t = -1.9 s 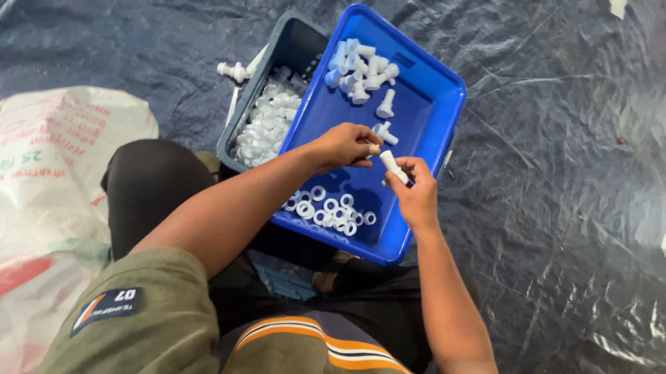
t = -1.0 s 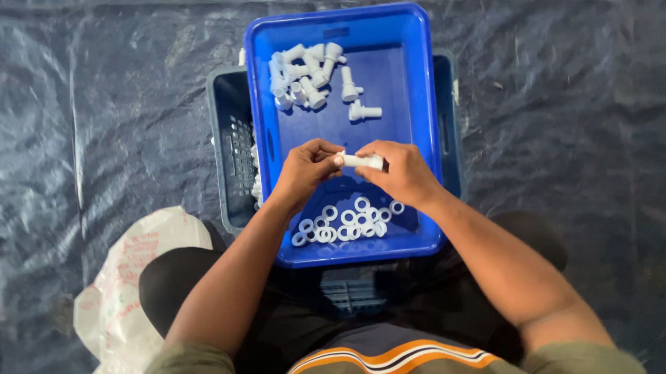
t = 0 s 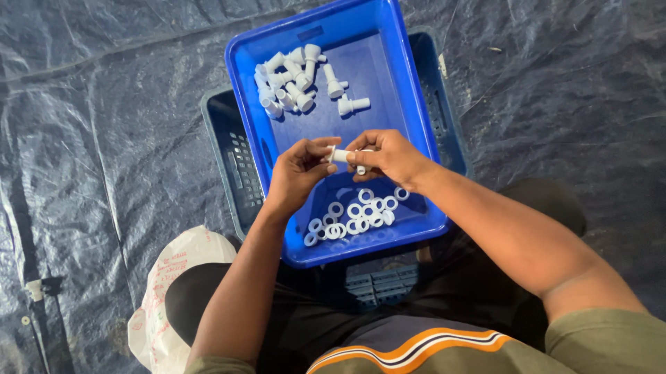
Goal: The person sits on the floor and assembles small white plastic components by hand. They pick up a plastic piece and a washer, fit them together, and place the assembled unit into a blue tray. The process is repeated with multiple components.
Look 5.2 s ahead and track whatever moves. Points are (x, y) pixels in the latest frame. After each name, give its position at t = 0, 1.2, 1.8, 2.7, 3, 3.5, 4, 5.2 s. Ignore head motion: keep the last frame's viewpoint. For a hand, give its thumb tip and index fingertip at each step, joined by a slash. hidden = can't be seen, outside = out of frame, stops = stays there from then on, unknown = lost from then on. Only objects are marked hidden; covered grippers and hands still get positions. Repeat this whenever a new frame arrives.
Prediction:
white plastic tap body: (351, 158) (352, 129) (356, 135) (351, 135) (361, 132) (350, 141) stops
white plastic ring washer: (332, 155) (317, 139) (333, 140) (327, 135) (340, 127) (330, 138) stops
left hand: (332, 168)/(329, 156) (333, 153)/(321, 131) (334, 137)/(330, 137) (331, 138)/(331, 127) (337, 133)/(334, 125) (333, 137)/(331, 132) (334, 144)/(330, 129) (338, 138)/(336, 127)
right hand: (349, 155)/(347, 155) (379, 108)/(369, 118) (376, 122)/(371, 118) (374, 124)/(368, 123) (381, 126)/(375, 124) (366, 133)/(359, 131) stops

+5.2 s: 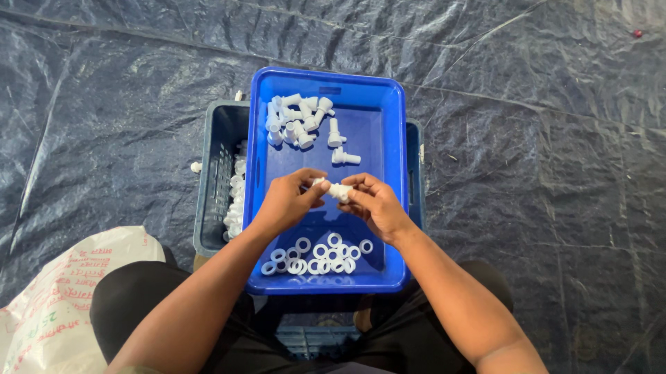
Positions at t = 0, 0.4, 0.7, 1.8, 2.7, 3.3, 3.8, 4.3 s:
white plastic tap body: (338, 191) (346, 195) (340, 194) (338, 194) (224, 159) hidden hidden hidden
white plastic tap body: (346, 157) (346, 157) (346, 157) (346, 157) (346, 157) (337, 173) (332, 196) (334, 197)
left hand: (328, 187)/(325, 177) (336, 206)/(341, 181) (328, 207)/(330, 188) (333, 196)/(325, 183) (234, 167)/(217, 158) (288, 221)/(293, 204) (304, 227)/(308, 225) (313, 207)/(303, 203)
right hand: (351, 190)/(345, 185) (357, 180)/(344, 188) (356, 182)/(344, 185) (353, 190)/(345, 186) (356, 198)/(356, 185) (341, 196)/(341, 188) (329, 208)/(323, 189) (325, 203)/(336, 185)

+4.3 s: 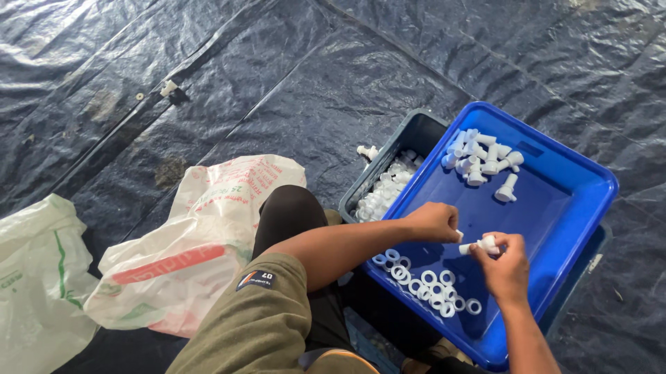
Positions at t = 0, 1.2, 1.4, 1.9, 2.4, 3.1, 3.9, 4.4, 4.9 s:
white plastic tap body: (480, 246) (481, 249) (487, 246) (486, 249) (496, 248) (485, 238) (491, 242) (490, 246) (484, 244)
white plastic ring washer: (458, 236) (470, 239) (472, 234) (476, 236) (480, 232) (462, 226) (465, 229) stops
left hand: (457, 241)/(449, 232) (475, 236)/(467, 231) (473, 242)/(472, 227) (477, 246)/(481, 230) (482, 237)/(487, 225) (470, 217)/(461, 224) (469, 231)/(471, 227) (465, 243)/(480, 226) (481, 215)/(479, 211)
right hand: (472, 246)/(494, 239) (474, 250)/(483, 240) (484, 244)/(479, 241) (495, 243)/(480, 245) (491, 247)/(490, 240) (483, 247)/(495, 233) (488, 250)/(502, 239) (485, 247)/(479, 241) (485, 243)/(480, 243)

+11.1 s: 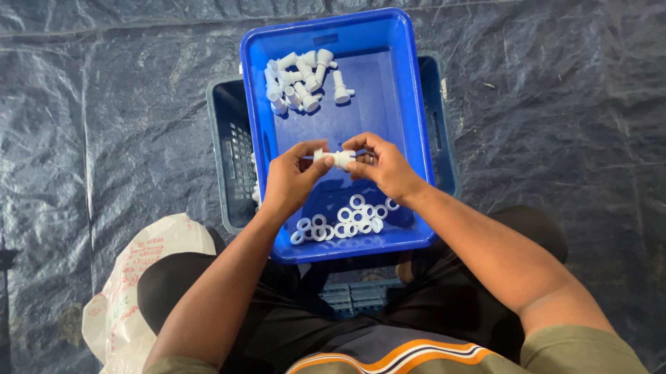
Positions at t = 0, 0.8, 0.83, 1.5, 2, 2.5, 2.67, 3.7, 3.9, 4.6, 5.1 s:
white plastic tap body: (341, 88) (341, 88) (341, 88) (341, 88) (341, 88) (341, 88) (341, 88) (354, 169) (339, 159) (339, 153) (344, 154)
white plastic ring washer: (318, 158) (331, 163) (332, 163) (327, 162) (322, 160) hidden hidden hidden hidden hidden hidden
left hand: (330, 164)/(326, 147) (337, 174)/(334, 151) (337, 174)/(334, 151) (336, 171)/(330, 149) (330, 167)/(327, 142) (247, 188)/(241, 181) (249, 188)/(245, 183) (331, 178)/(327, 174) (314, 155)/(315, 152) (317, 149)/(326, 141) (321, 151)/(323, 143)
right hand: (351, 162)/(347, 148) (365, 146)/(352, 147) (365, 144)/(352, 147) (359, 149)/(353, 143) (360, 145)/(351, 153) (363, 166)/(355, 128) (362, 180)/(346, 137) (350, 181)/(346, 161) (334, 172)/(331, 155) (335, 172)/(321, 149) (344, 152)/(352, 146)

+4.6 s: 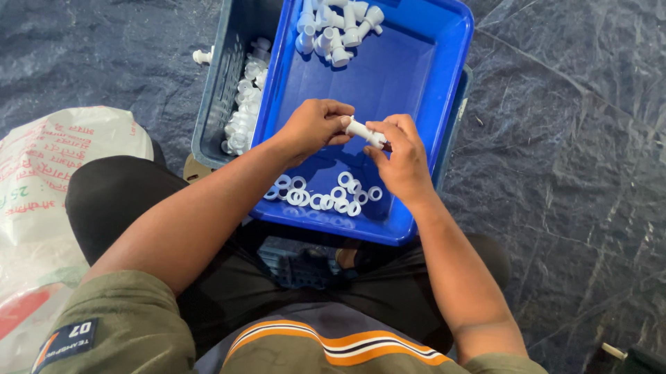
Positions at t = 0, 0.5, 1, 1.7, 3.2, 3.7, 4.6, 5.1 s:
white plastic tap body: (366, 133) (371, 136) (368, 129) (372, 132) (373, 124) (374, 127) (376, 125) (380, 130)
left hand: (346, 118)/(352, 114) (355, 124)/(359, 117) (352, 96)/(348, 104) (354, 125)/(355, 117) (361, 129)/(356, 102) (364, 127)/(358, 105) (370, 135)/(365, 108) (371, 139)/(372, 108)
right hand: (365, 151)/(369, 124) (382, 136)/(385, 133) (385, 130)/(385, 129) (379, 137)/(384, 125) (388, 131)/(385, 118) (385, 134)/(384, 119) (385, 136)/(387, 116) (399, 124)/(386, 121)

